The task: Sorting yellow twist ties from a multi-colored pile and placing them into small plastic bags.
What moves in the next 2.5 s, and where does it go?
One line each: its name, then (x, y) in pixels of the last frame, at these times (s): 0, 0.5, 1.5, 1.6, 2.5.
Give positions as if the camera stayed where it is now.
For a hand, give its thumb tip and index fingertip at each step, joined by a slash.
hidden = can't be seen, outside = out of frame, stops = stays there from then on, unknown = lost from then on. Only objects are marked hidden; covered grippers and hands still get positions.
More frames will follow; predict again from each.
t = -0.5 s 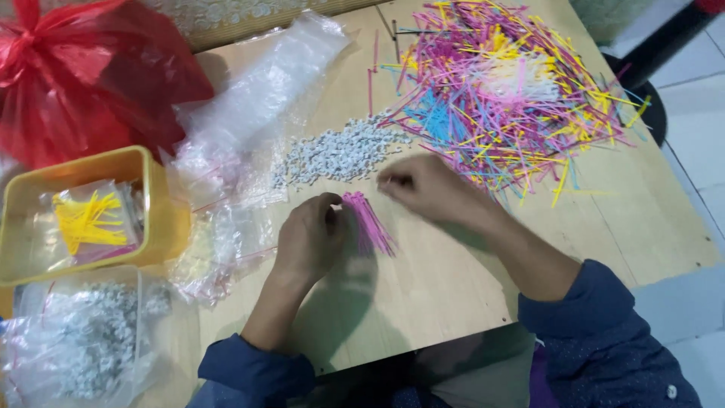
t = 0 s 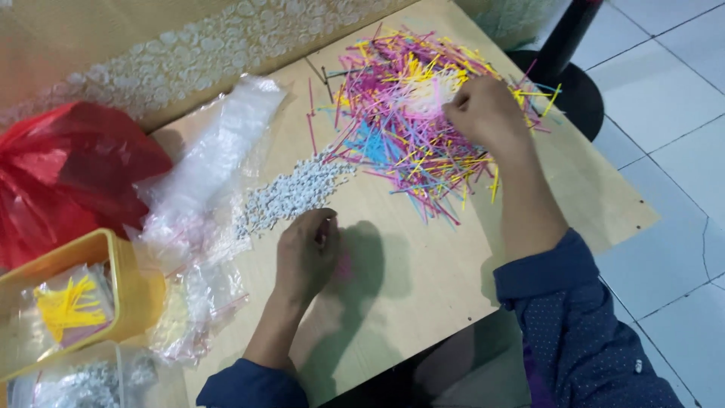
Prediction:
left hand: (330, 223)/(334, 217) (364, 131)/(365, 127) (376, 117)/(379, 112) (376, 115)/(378, 111) (398, 89)/(391, 86)
right hand: (445, 107)/(454, 112) (428, 114)/(435, 110) (432, 91)/(432, 96) (432, 91)/(431, 97) (407, 100)/(405, 103)

